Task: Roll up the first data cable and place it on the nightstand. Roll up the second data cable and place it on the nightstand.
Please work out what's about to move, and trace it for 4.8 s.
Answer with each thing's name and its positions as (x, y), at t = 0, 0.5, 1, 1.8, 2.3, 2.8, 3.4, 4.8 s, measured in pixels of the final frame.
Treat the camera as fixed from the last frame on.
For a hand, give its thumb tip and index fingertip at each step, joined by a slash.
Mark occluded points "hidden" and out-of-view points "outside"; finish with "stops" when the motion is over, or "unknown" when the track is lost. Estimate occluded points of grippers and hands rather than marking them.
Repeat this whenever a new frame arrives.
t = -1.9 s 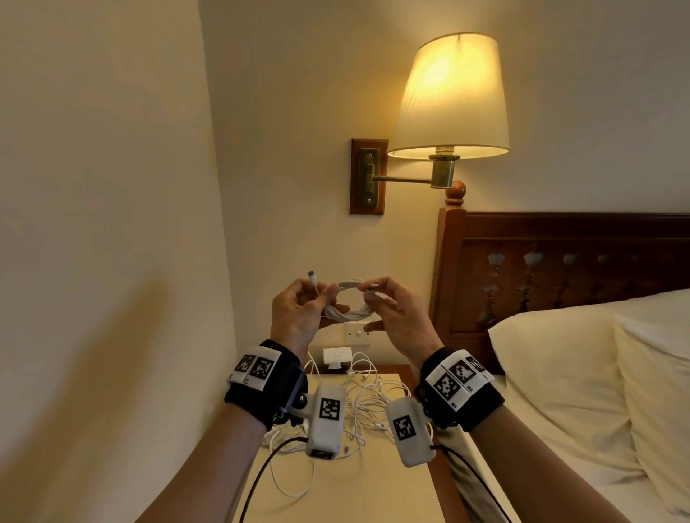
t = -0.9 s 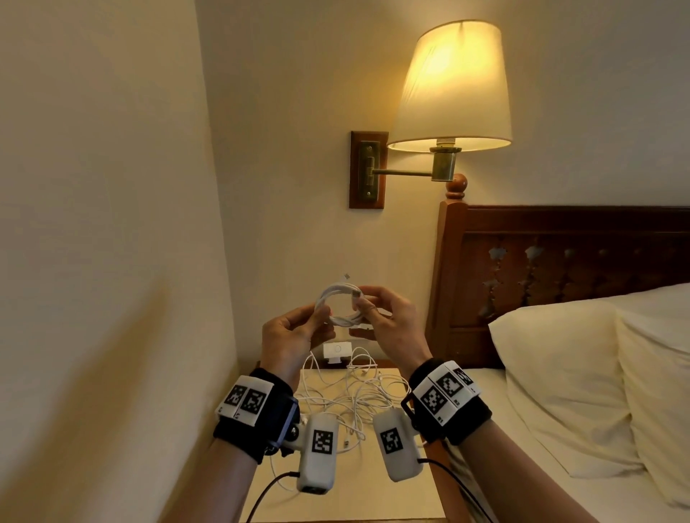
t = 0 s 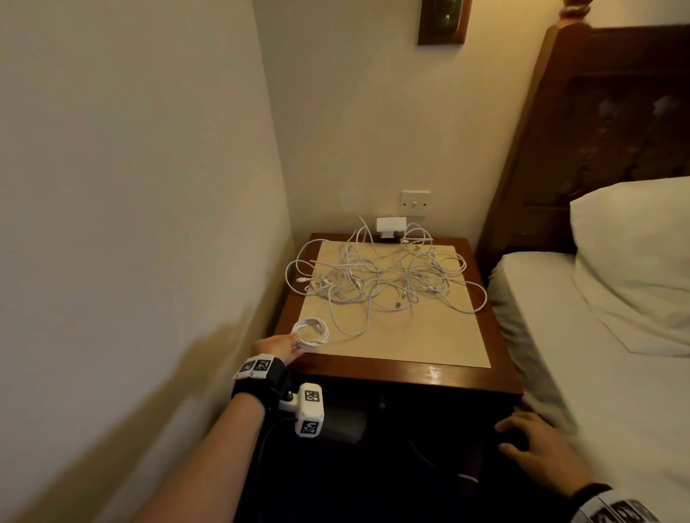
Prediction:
white data cable: (310, 332) (309, 336) (307, 341) (316, 329) (322, 321) stops
white data cable: hidden hidden hidden hidden (400, 256) (410, 114) (404, 109) (435, 59)
right hand: (496, 452)/(489, 434) (502, 481)/(495, 463) (507, 492)/(490, 451) (508, 481)/(496, 464) (503, 475)/(496, 450) (438, 192)/(451, 161) (462, 76)/(459, 95) (471, 64)/(469, 95)

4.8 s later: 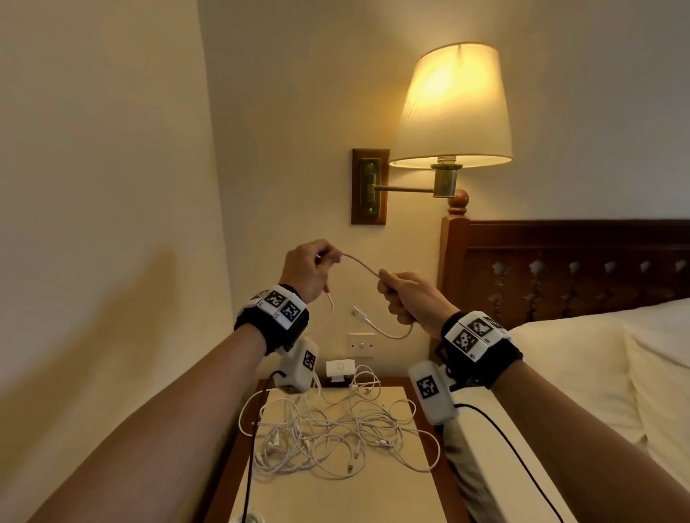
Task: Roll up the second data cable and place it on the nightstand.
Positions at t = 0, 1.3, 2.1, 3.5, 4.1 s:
white data cable: (356, 262) (395, 264) (433, 235) (414, 247) (430, 245)
left hand: (338, 251)/(340, 259) (390, 230)/(384, 236) (374, 293)/(371, 311) (371, 263)/(371, 285) (426, 268)/(412, 276)
right hand: (382, 267)/(383, 290) (401, 231)/(385, 253) (470, 206)/(466, 209) (442, 217)/(437, 223) (426, 214)/(411, 232)

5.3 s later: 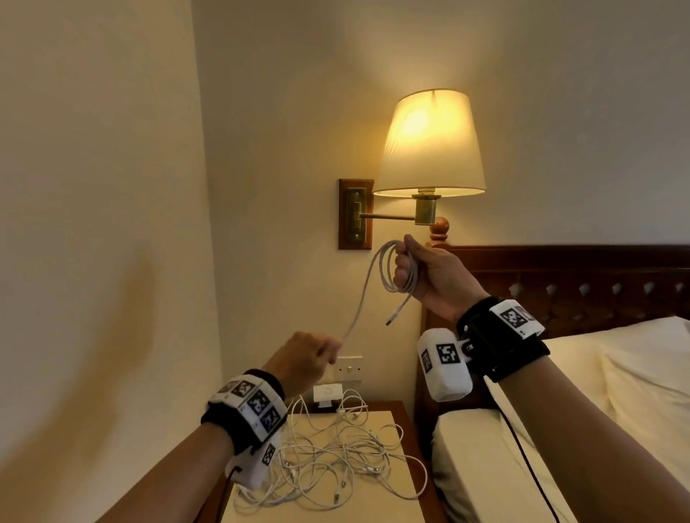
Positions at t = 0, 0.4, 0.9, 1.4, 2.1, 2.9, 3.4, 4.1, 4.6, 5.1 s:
white data cable: (395, 267) (383, 291) (360, 315) (377, 287) (362, 293) (349, 318) (333, 307) (337, 307) (347, 299) (334, 297)
left hand: (340, 342)/(335, 365) (381, 310)/(371, 312) (352, 284)/(333, 294) (301, 300)/(295, 317) (385, 319)/(369, 316) (348, 278)/(349, 307) (327, 270)/(320, 304) (328, 271)/(324, 307) (333, 262)/(337, 295) (319, 258)/(323, 289)
right hand: (409, 236)/(399, 248) (377, 263)/(366, 282) (361, 275)/(349, 302) (397, 258)/(392, 267) (364, 275)/(354, 300) (355, 270)/(354, 296) (359, 304)/(354, 304) (349, 300)/(355, 300) (351, 296)/(366, 283) (354, 322)/(356, 293)

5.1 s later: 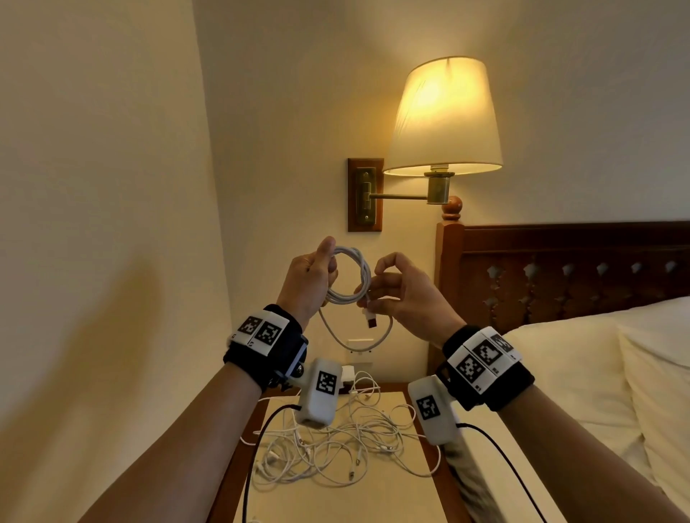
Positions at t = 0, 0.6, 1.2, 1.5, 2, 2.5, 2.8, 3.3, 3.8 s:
white data cable: (348, 277) (358, 281) (395, 269) (397, 265) (377, 287) (361, 299) (380, 270) (395, 255) (410, 255)
left hand: (332, 237)/(336, 270) (343, 246)/(349, 275) (318, 297)/(317, 317) (297, 321)/(300, 323) (381, 321)/(370, 324) (349, 308)/(346, 302) (326, 355)/(331, 355) (297, 319)/(288, 322) (329, 377)/(326, 389)
right hand: (368, 303)/(370, 274) (382, 250)/(366, 270) (421, 240)/(416, 249) (419, 236)/(410, 247) (373, 261)/(362, 283) (363, 283)/(362, 308) (402, 239)/(390, 258) (416, 230)/(405, 243) (422, 231)/(410, 245)

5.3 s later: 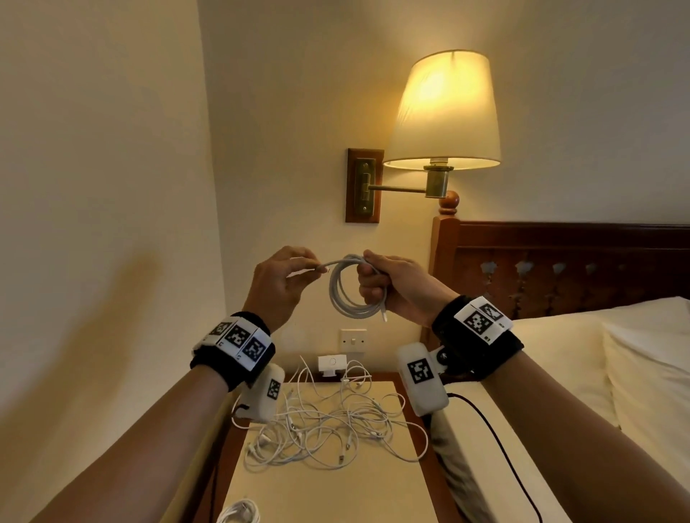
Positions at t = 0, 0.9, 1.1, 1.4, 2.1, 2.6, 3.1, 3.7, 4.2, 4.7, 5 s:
white data cable: (355, 287) (356, 276) (359, 272) (372, 281) (361, 263) (356, 280) (363, 278) (346, 273) stops
left hand: (319, 273)/(325, 268) (342, 263)/(354, 263) (339, 270)/(340, 280) (340, 272)/(334, 296) (344, 282)/(351, 286) (343, 307)/(349, 277) (347, 259)/(360, 279) (326, 251)/(340, 273) (320, 252)/(338, 270) (324, 260)/(340, 273) (318, 258)/(338, 264)
right hand: (368, 252)/(365, 271) (369, 242)/(363, 264) (373, 239)/(365, 261) (381, 251)/(378, 269) (371, 222)/(369, 249) (371, 247)/(364, 269) (379, 241)/(369, 264) (353, 276)/(365, 271) (334, 299)/(347, 297) (348, 284)/(353, 291) (339, 293)/(345, 290)

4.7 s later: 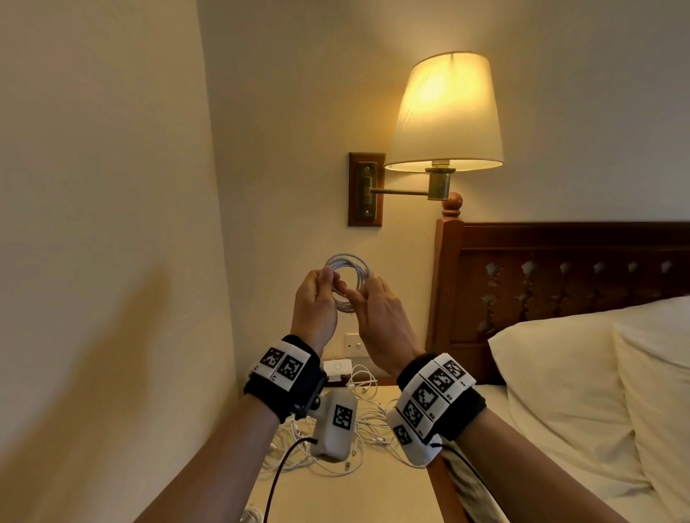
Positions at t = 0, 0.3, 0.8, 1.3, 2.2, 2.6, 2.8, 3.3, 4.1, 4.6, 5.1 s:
white data cable: (347, 280) (344, 279) (349, 284) (350, 286) (347, 301) (349, 296) (358, 287) (378, 287) (355, 271) (360, 272) (358, 282)
left hand: (324, 266)/(341, 278) (319, 263)/(339, 270) (324, 269)/(347, 273) (326, 257)/(341, 279) (327, 268)/(343, 288) (355, 311)/(353, 281) (355, 302)/(349, 299) (339, 300)/(338, 319) (331, 287)/(336, 274) (334, 278)/(346, 275) (334, 286)/(350, 283)
right hand: (349, 289)/(355, 297) (340, 299)/(346, 296) (343, 311)/(346, 309) (355, 286)/(362, 278) (359, 286)/(350, 294) (366, 276)/(356, 285) (377, 271)/(368, 281) (396, 266)/(383, 275) (381, 258)/(362, 261) (384, 261)/(369, 265) (380, 269)/(365, 275)

